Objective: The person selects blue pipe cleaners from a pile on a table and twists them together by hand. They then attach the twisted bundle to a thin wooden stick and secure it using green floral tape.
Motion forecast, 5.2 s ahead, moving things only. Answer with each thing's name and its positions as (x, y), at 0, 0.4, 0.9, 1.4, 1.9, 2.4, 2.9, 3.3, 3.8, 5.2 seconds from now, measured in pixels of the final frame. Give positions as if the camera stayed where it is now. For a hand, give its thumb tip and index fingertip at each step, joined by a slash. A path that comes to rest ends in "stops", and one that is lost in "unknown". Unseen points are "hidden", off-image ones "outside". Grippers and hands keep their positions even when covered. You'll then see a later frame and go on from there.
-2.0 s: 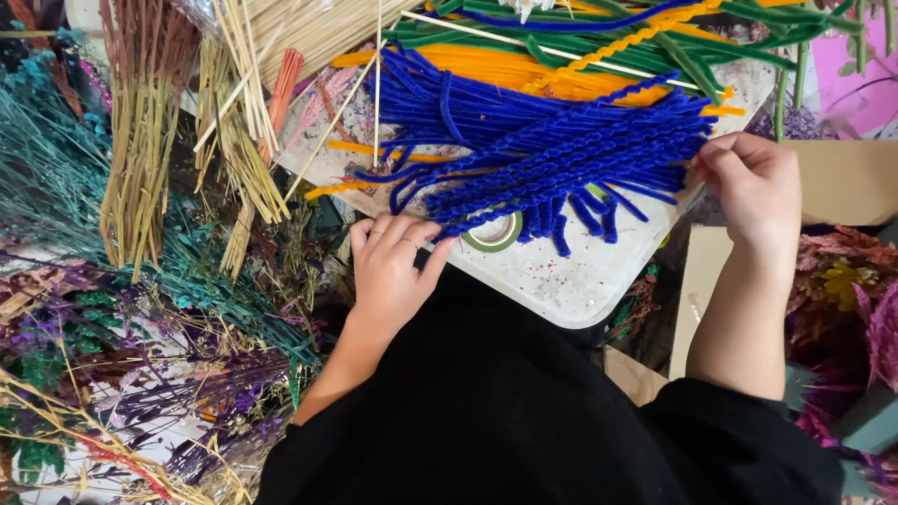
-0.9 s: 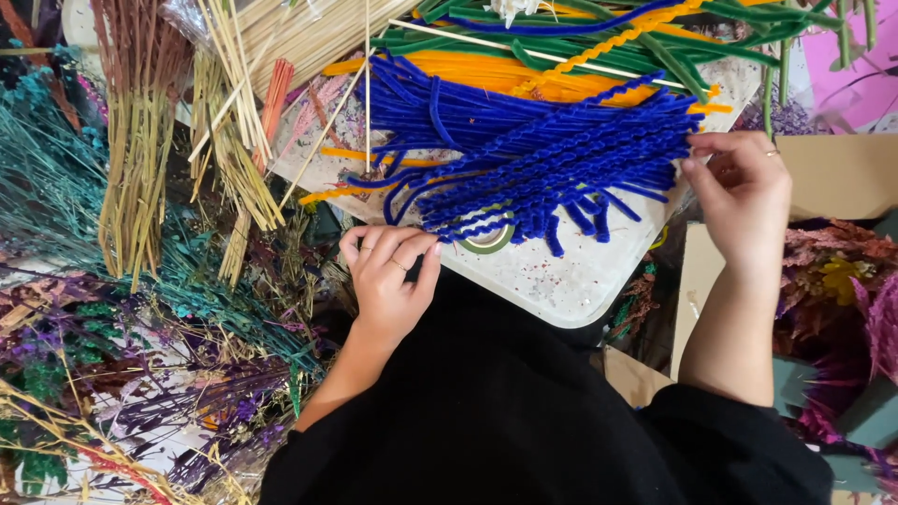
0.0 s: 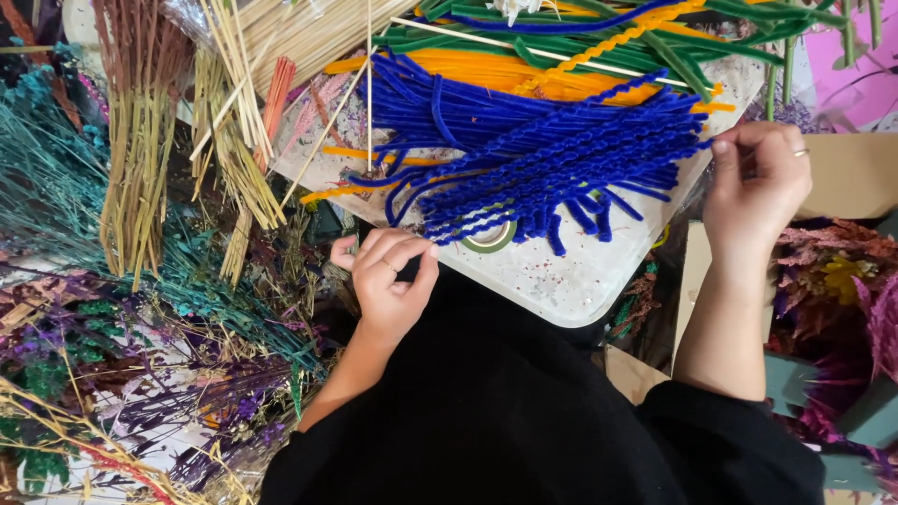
blue coiled pipe cleaner: (581, 217) (581, 217) (576, 223) (565, 289) (571, 297) (566, 296) (563, 291) (561, 292) (559, 277) hidden
left hand: (434, 250)/(432, 250) (418, 224)/(412, 215) (434, 246)/(430, 226) (541, 282)/(535, 276) (537, 301)/(532, 297) (533, 298)/(529, 292) (529, 295)/(526, 291) (530, 296)/(524, 292) (454, 291)/(461, 280) (406, 234)/(386, 209)
right hand: (723, 147)/(727, 146) (692, 138)/(706, 123) (578, 229)/(593, 225) (568, 289)/(572, 279) (571, 295)/(594, 253) (566, 298)/(577, 273) (574, 286)/(566, 286) (575, 280)/(566, 292) (654, 262)/(662, 290) (748, 132)/(745, 154)

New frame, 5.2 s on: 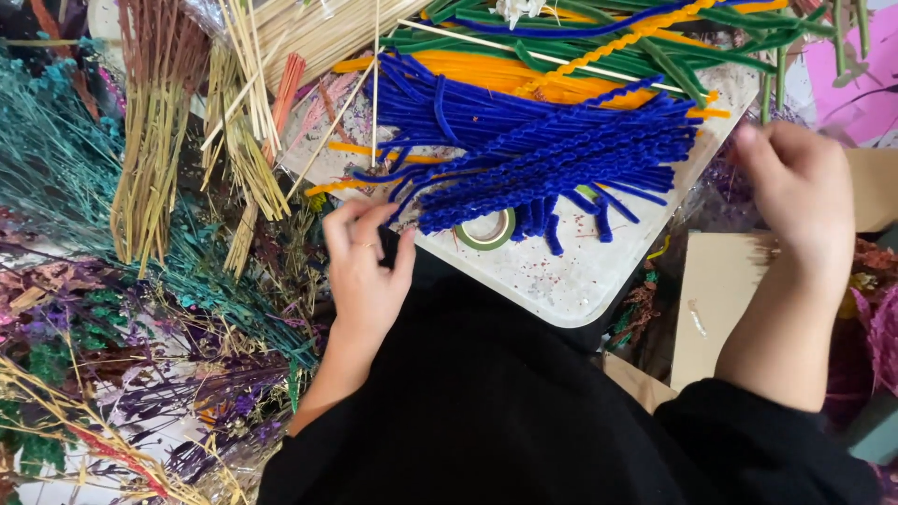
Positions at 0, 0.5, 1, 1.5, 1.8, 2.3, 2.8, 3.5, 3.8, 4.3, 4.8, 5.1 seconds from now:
blue coiled pipe cleaner: (553, 234) (558, 235) (575, 283) (566, 300) (566, 306) (564, 298) (557, 303) (550, 310) (554, 304) (561, 284) (569, 274) (583, 220)
left hand: (410, 231)/(391, 205) (405, 243)/(404, 231) (528, 270)/(553, 249) (560, 297)/(558, 279) (550, 299)/(544, 292) (541, 288)/(533, 284) (533, 310)/(536, 304) (527, 312)/(530, 304) (520, 307)/(527, 299) (453, 299)/(466, 278) (406, 301)/(409, 299) (425, 252)/(419, 239)
right hand: (744, 139)/(743, 161) (554, 251)/(572, 245) (588, 302)/(584, 288) (580, 319)/(577, 306) (584, 318)/(581, 306) (572, 310)/(573, 294) (571, 300)/(567, 302) (568, 309)/(570, 315) (585, 303)/(582, 313) (675, 269)/(682, 295) (737, 251)/(733, 261) (760, 185)/(745, 192)

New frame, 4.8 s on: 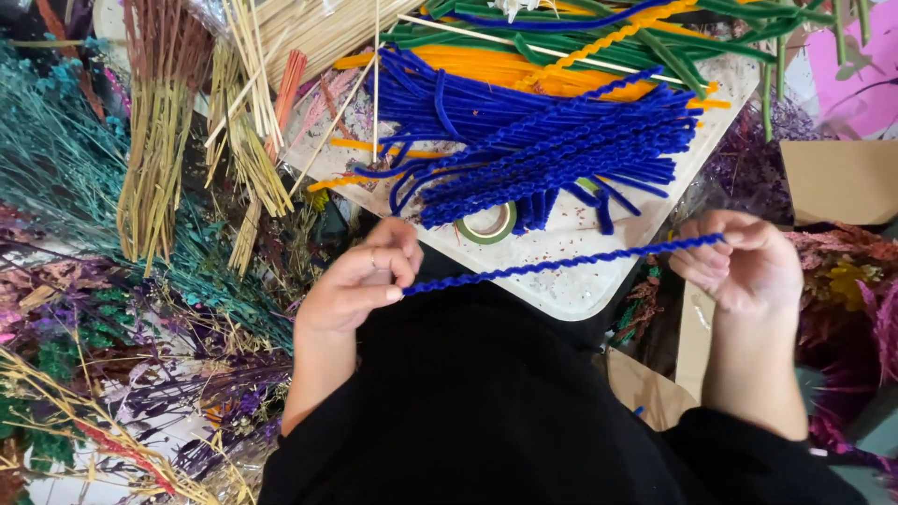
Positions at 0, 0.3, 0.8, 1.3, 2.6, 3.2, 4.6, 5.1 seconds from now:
blue coiled pipe cleaner: (564, 262) (577, 209) (562, 162) hidden hidden hidden hidden hidden
left hand: (401, 292)/(404, 290) (420, 243)/(414, 230) (422, 197)/(415, 189) (418, 201)/(407, 186) (429, 206)/(422, 198) (417, 201)/(409, 191) (426, 193)/(418, 177) (416, 202)/(417, 196)
right hand: (732, 240)/(728, 249) (754, 173)/(739, 181) (718, 113)/(700, 119) (700, 94)/(699, 83) (691, 94)/(695, 85) (703, 95)/(707, 89) (721, 91)/(725, 79) (600, 227)/(629, 220)

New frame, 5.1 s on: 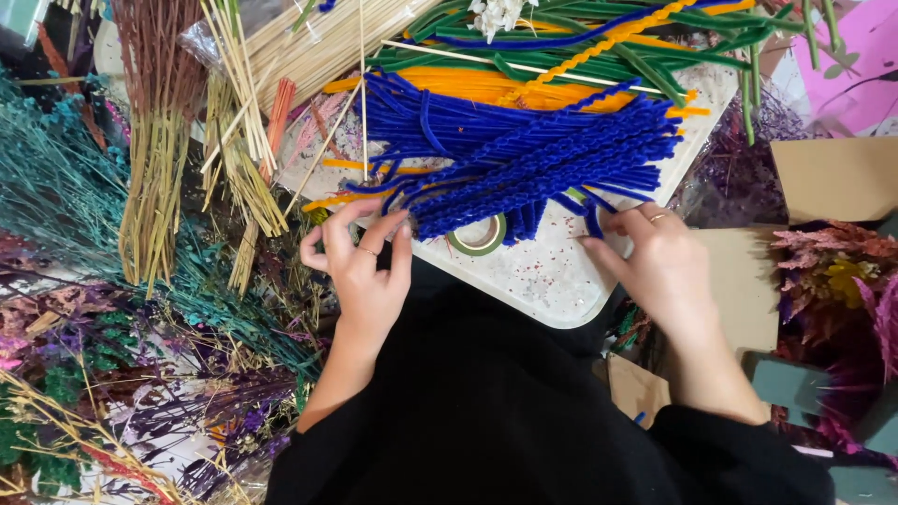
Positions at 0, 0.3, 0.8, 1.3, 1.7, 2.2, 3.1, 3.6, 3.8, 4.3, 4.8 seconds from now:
blue coiled pipe cleaner: (592, 222) (604, 228) (599, 265) (587, 266) (572, 273) (546, 293) (562, 179) hidden hidden hidden hidden
blue coiled pipe cleaner: (568, 202) (568, 202) (568, 202) (568, 202) (568, 202) (568, 202) (568, 202) (568, 202) (568, 202) (574, 261) (555, 281)
left hand: (407, 220)/(407, 214) (455, 235)/(457, 229) (578, 270)/(574, 257) (564, 272)/(558, 268) (550, 283)/(547, 277) (495, 293)/(496, 282) (413, 232)/(408, 223) (381, 213)/(362, 205) (371, 221)/(363, 218) (507, 267)/(510, 254) (532, 273)/(537, 259)
right hand: (589, 238)/(618, 230) (610, 245)/(629, 238) (618, 280)/(628, 277) (600, 277)/(602, 269) (586, 276)/(586, 278) (603, 289)/(604, 306) (746, 115)/(727, 124) (654, 207)/(651, 189) (578, 225)/(596, 214) (586, 278)/(599, 275) (565, 296)/(574, 286)

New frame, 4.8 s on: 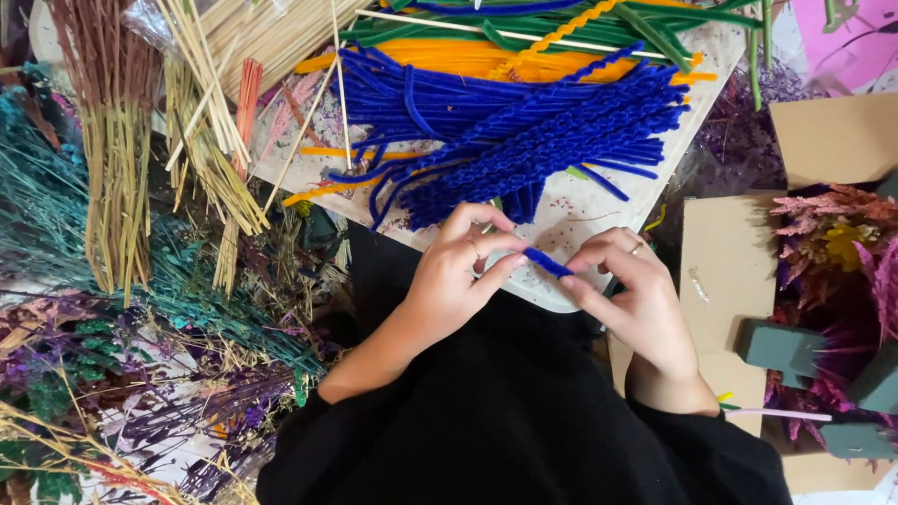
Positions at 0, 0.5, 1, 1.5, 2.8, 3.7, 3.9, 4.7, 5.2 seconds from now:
blue coiled pipe cleaner: (549, 264) (544, 259) (551, 281) (557, 266) (542, 143) hidden hidden hidden hidden
blue coiled pipe cleaner: hidden hidden hidden hidden hidden (545, 206) (549, 206) (546, 269) (543, 263)
left hand: (524, 255)/(528, 240) (517, 262)/(514, 255) (527, 292)/(533, 274) (466, 294)/(487, 273) (398, 194)/(390, 186) (396, 214)/(391, 212) (410, 218)/(403, 215) (524, 269)/(532, 267) (517, 268)/(523, 264)
right hand: (559, 277)/(568, 266) (573, 270)/(556, 265) (577, 284)/(576, 288) (649, 254)/(657, 268) (702, 80)/(700, 84) (535, 227)/(545, 191) (552, 220)/(549, 194) (565, 287)/(570, 266) (562, 276)/(558, 271)

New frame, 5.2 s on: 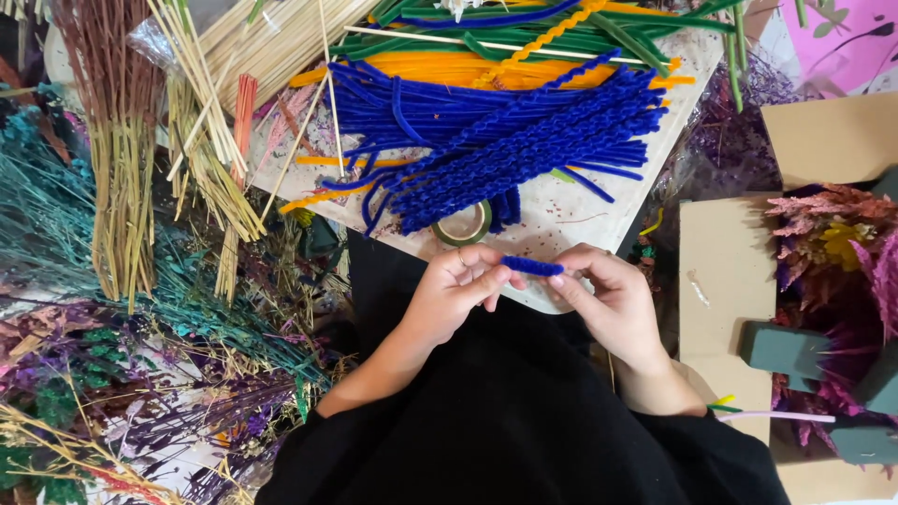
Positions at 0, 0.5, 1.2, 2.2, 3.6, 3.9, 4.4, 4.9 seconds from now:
blue coiled pipe cleaner: (532, 265) (534, 280) (531, 241) (540, 161) hidden hidden hidden hidden
blue coiled pipe cleaner: hidden hidden hidden hidden (557, 230) (552, 257) (548, 262) (555, 274)
left hand: (507, 271)/(513, 267) (500, 272)/(503, 279) (387, 261)/(398, 254) (396, 210)/(393, 199) (509, 244)/(513, 226) (536, 258)/(527, 244) (534, 271)/(530, 269) (535, 283)/(536, 286)
right hand: (551, 278)/(547, 272) (579, 295)/(556, 294) (678, 224)/(684, 243) (689, 90)/(682, 99) (568, 245)/(576, 247) (566, 272)/(567, 270) (563, 278)/(574, 255) (574, 278)/(579, 271)

